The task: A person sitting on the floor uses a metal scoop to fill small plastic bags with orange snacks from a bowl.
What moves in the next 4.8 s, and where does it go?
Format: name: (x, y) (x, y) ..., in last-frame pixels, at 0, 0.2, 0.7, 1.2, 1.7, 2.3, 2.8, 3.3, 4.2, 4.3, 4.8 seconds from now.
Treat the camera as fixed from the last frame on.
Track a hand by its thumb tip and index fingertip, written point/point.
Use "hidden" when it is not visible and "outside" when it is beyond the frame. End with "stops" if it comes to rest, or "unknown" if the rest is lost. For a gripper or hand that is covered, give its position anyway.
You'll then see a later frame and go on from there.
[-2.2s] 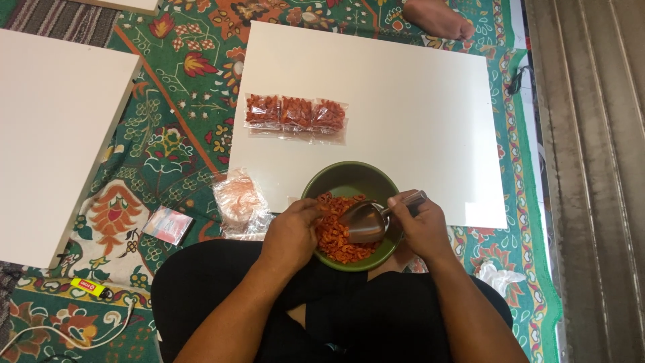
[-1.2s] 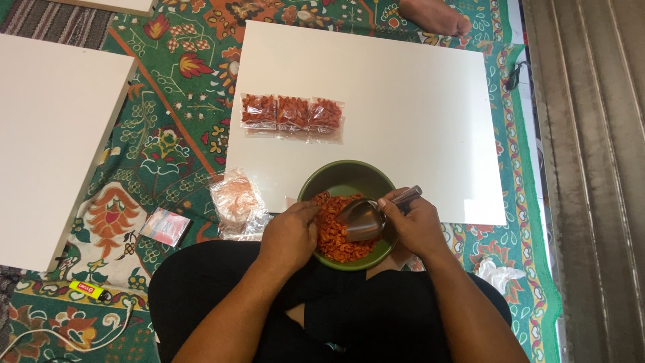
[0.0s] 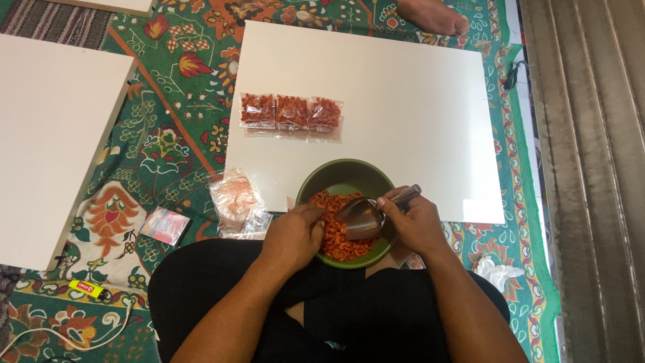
metal scoop: (371, 215) (371, 214) (372, 214) (373, 212) (368, 215) (372, 214) (380, 210) (371, 210) (372, 210) (373, 211) (365, 196)
left hand: (319, 224)/(321, 214) (319, 225)/(321, 215) (322, 228)/(322, 215) (312, 223)/(322, 210) (310, 222)/(322, 208) (312, 224)/(321, 207) (311, 225)/(321, 207) (311, 225)/(321, 206) (320, 226)/(324, 214) (314, 217)/(316, 205) (292, 215)/(305, 202)
right hand: (381, 205)/(385, 204) (381, 204)/(384, 204) (382, 203)/(385, 204) (392, 192)/(388, 199) (388, 194)/(386, 199) (399, 188)/(393, 196) (413, 190)/(405, 196) (401, 197)/(397, 199) (390, 195)/(390, 197) (393, 194)/(392, 197) (378, 195)/(378, 189)

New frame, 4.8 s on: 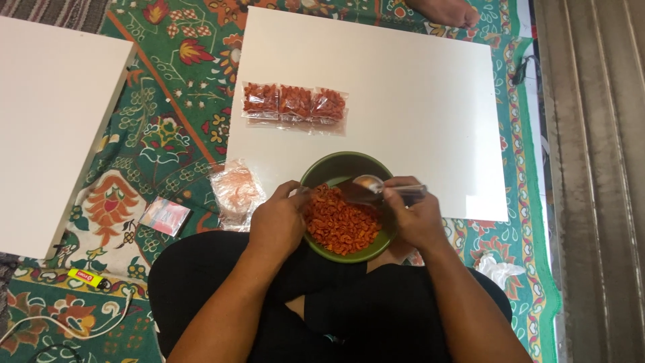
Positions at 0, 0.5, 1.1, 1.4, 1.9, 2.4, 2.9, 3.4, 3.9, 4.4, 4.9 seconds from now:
metal scoop: (372, 191) (347, 184) (361, 173) (374, 190) (375, 202) (374, 199) (403, 186) (389, 193) (394, 188) (370, 184) (381, 203)
small clear plastic bag: (300, 196) (296, 198) (295, 200) (295, 201) (294, 202) (308, 211) (313, 217) stops
left hand: (297, 208)/(311, 196) (297, 210)/(306, 197) (296, 202)/(302, 186) (299, 203)/(307, 186) (295, 209)/(300, 187) (319, 222)/(318, 200) (338, 228)/(334, 205) (336, 232)/(333, 206) (332, 230)/(327, 203) (324, 229)/(321, 202) (326, 230)/(325, 202)
right hand: (386, 191)/(385, 184) (356, 183)/(357, 176) (369, 178)/(364, 167) (382, 195)/(376, 187) (385, 192)/(379, 195) (392, 176)/(381, 184) (433, 164)/(419, 168) (414, 176)/(401, 174) (423, 168)/(412, 166) (376, 191)/(370, 177) (391, 194)/(387, 188)

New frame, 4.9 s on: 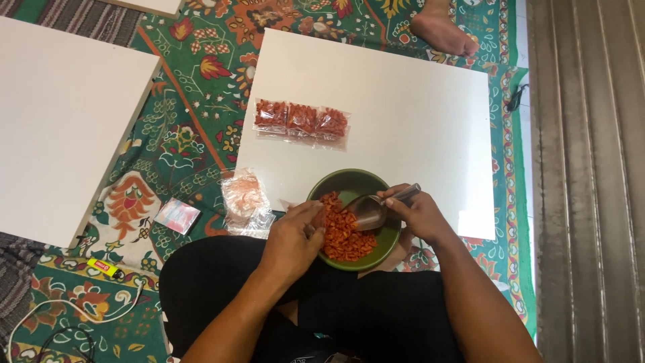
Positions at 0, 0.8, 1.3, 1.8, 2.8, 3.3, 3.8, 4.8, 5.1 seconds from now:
metal scoop: (376, 209) (380, 202) (397, 202) (391, 203) (381, 217) (394, 212) (400, 221) (387, 210) (386, 208)
small clear plastic bag: (313, 221) (317, 230) (330, 228) (328, 225) (327, 232) (326, 234) (330, 237) (301, 218) (291, 207)
left hand: (321, 231)/(322, 205) (325, 242)/(332, 215) (337, 241)/(339, 215) (334, 238)/(335, 212) (334, 241)/(338, 215) (334, 243)/(337, 217) (337, 242)/(337, 217) (306, 230)/(310, 203) (295, 217)/(299, 192)
right hand: (385, 201)/(382, 195) (404, 187)/(403, 185) (428, 186)/(424, 181) (406, 198)/(405, 191) (400, 203)/(399, 199) (422, 196)/(421, 195) (430, 205)/(427, 200) (407, 200)/(409, 196) (403, 200)/(406, 198)

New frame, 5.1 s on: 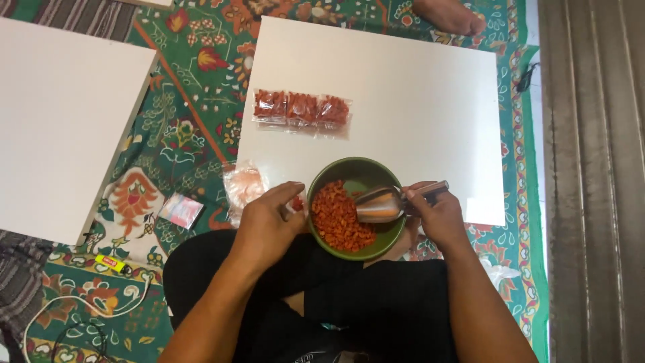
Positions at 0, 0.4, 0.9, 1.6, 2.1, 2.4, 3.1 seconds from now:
metal scoop: (391, 202) (390, 193) (356, 182) (362, 195) (372, 194) (358, 200) (379, 190)
small clear plastic bag: (295, 204) (293, 199) (293, 199) (299, 210) (308, 219) stops
left hand: (299, 215)/(302, 188) (296, 211)/(300, 183) (294, 210)/(295, 185) (301, 220)/(305, 193) (313, 228)/(313, 202) stops
right hand: (409, 193)/(411, 190) (405, 192)/(409, 184) (366, 188)/(361, 174) (381, 184)/(384, 178) (399, 178)/(400, 174) (383, 186)/(386, 177) (395, 188)/(400, 177)

